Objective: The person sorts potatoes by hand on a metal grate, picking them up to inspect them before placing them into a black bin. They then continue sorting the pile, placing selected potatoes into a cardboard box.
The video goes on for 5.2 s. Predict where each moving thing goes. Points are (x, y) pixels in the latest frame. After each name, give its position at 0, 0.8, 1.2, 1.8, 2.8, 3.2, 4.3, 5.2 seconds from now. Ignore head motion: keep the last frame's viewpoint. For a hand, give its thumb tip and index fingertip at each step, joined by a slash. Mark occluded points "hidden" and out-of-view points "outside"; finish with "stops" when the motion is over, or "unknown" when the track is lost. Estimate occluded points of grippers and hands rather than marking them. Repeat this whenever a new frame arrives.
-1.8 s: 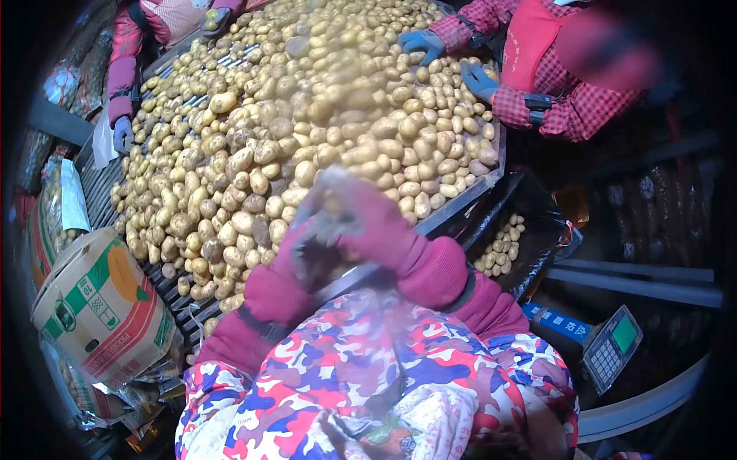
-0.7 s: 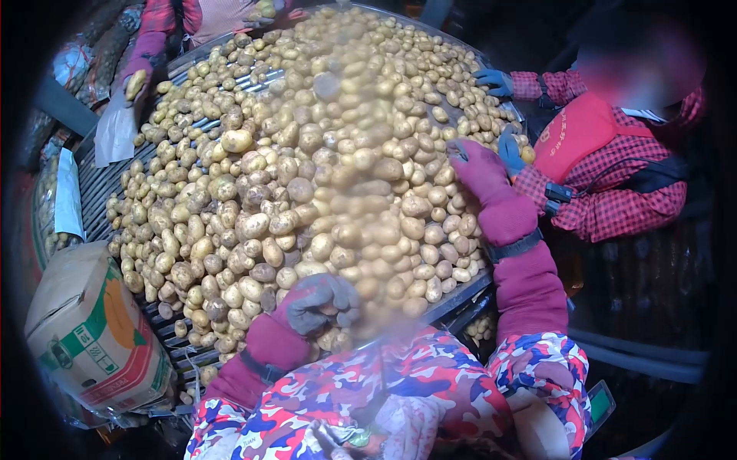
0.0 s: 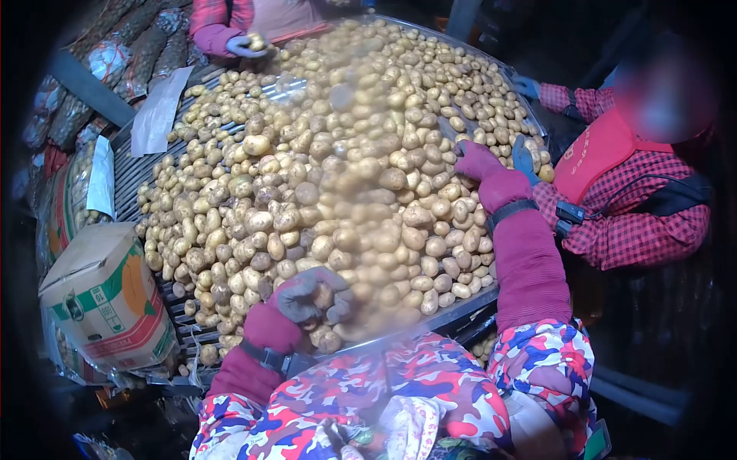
handful of potatoes: (324, 298) (322, 287) (309, 282) (312, 270) (311, 276) (302, 263) (307, 275) (307, 279)
left hand: (308, 284)/(340, 288) (298, 273)/(331, 245) (306, 277)/(326, 256) (305, 265)/(330, 248) (293, 250)/(322, 242) (281, 247)/(324, 239) (281, 258)/(333, 253) (275, 260)/(335, 261)
right hand: (456, 169)/(458, 154) (365, 200)/(357, 176) (386, 121)/(389, 117) (388, 119)/(387, 115) (306, 253)/(288, 239) (316, 203)/(302, 193) (341, 160)/(328, 148) (420, 209)/(410, 189)

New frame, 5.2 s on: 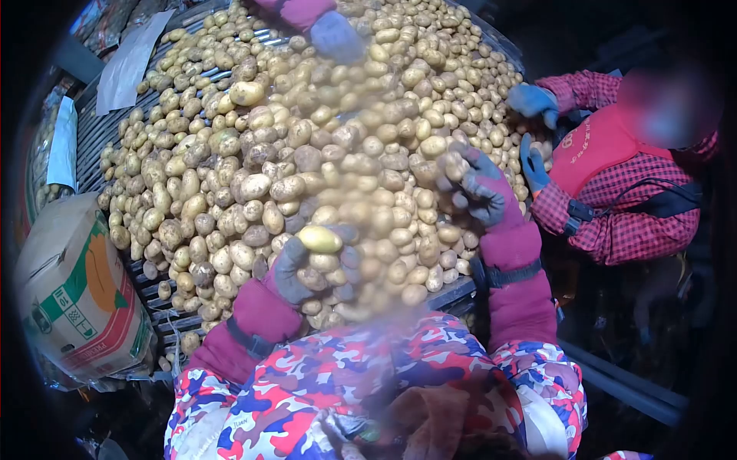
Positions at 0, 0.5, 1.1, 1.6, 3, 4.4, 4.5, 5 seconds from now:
handful of potatoes: (321, 259) (321, 259) (326, 258) (327, 256) (439, 430) hidden hidden hidden
pale round potato: (454, 167) (335, 140) (472, 197) (516, 281) hidden hidden hidden hidden
left hand: (284, 237)/(351, 234) (288, 233)/(348, 235) (300, 240)/(346, 223) (301, 225)/(353, 221) (443, 418)/(450, 412) (339, 311)/(354, 283) stops
right hand: (456, 181)/(439, 156) (345, 159)/(334, 130) (462, 214)/(460, 190) (500, 288)/(509, 268) (386, 394)/(396, 394) (389, 302)/(388, 291) (391, 312)/(390, 303) (434, 265)/(436, 253)

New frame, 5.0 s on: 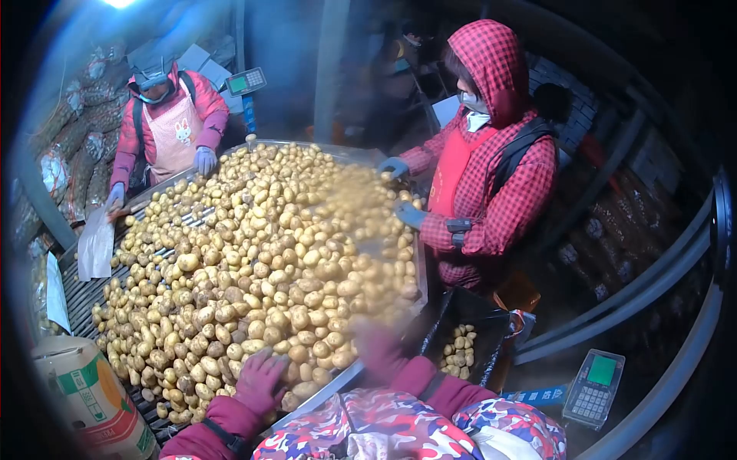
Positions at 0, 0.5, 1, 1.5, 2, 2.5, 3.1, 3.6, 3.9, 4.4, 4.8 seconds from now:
left hand: (285, 389)/(287, 359) (289, 322)/(292, 291) (325, 257)/(332, 236) (329, 248)/(330, 236) (260, 289)/(258, 275) (310, 310)/(321, 286) (323, 281)/(322, 270) (312, 258)/(311, 256) (314, 270)/(311, 264) (308, 299)/(308, 290) (291, 304)/(301, 295)
right hand: (354, 338)/(349, 328) (353, 335)/(350, 315) (352, 337)/(351, 320) (357, 337)/(353, 319) stops

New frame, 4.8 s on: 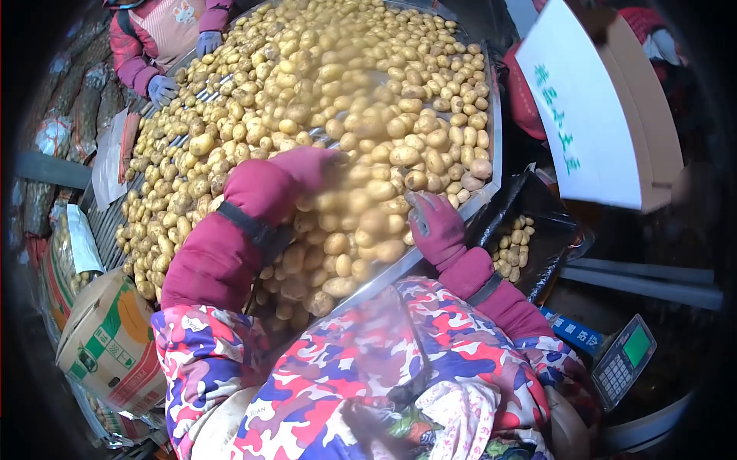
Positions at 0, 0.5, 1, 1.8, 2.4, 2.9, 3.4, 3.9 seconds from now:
handful of brownish potatoes: hidden hidden (277, 225) (266, 231) (262, 229) (277, 225) stops
left hand: (328, 179)/(342, 165) (338, 179)/(339, 164) (258, 229)/(273, 186) (285, 235)/(266, 187) (271, 224)/(265, 187) (256, 214)/(275, 185) (288, 218)/(283, 184) (254, 215)/(279, 186)
right hand: (412, 218)/(410, 194) (412, 219)/(410, 195) (341, 129)/(327, 109) (273, 162)/(278, 151) (399, 112)/(386, 96) (382, 135)/(374, 112) (425, 168)/(427, 148) (338, 109)/(336, 95)

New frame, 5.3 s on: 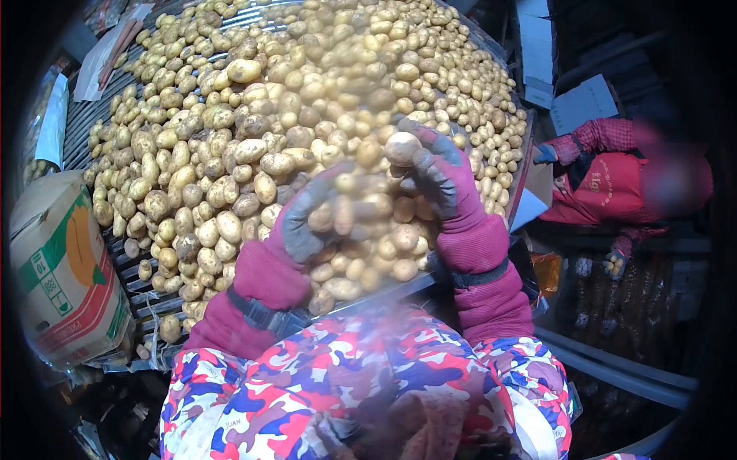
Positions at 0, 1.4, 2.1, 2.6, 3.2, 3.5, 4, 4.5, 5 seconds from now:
pale round potato: hidden hidden hidden hidden hidden hidden (438, 176) (463, 212) (504, 261)
left hand: (331, 188)/(357, 166) (322, 187)/(347, 170) (309, 180)/(342, 168) (323, 189)/(346, 173) (327, 190)/(347, 172) (316, 192)/(342, 168) (314, 186)/(345, 170) (320, 187)/(345, 172) (329, 198)/(346, 173)
right hand: (408, 149)/(400, 131) (420, 187)/(438, 152) (455, 222)/(456, 194) (426, 166)/(423, 143) (448, 165)/(449, 150) (404, 167)/(403, 143) (446, 187)/(438, 158) (455, 217)/(453, 192) (504, 247)/(497, 239)

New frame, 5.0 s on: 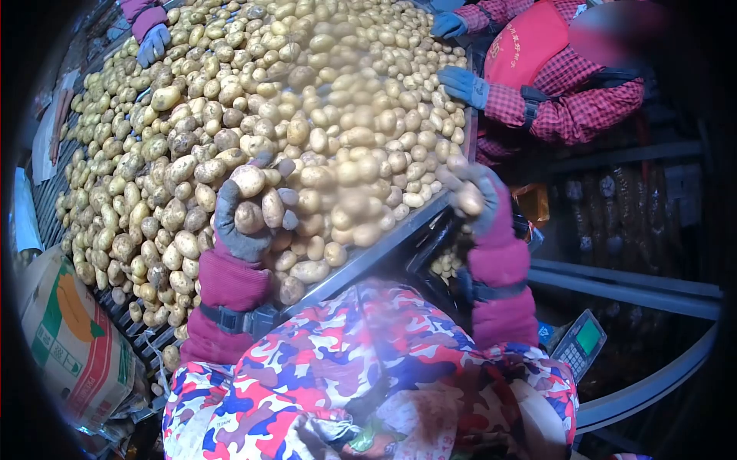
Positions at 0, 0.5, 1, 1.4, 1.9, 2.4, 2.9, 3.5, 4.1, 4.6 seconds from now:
small yellow potato: hidden hidden hidden hidden hidden hidden hidden hidden (384, 120) (412, 96)
right hand: (463, 185)/(455, 178) (398, 175)/(394, 150) (369, 141)/(366, 119) (379, 125)/(377, 114) (364, 124)/(352, 111) (429, 156)/(423, 134) (366, 131)/(363, 127) (363, 131)/(359, 117) (383, 111)/(382, 102) (407, 111)/(405, 94)

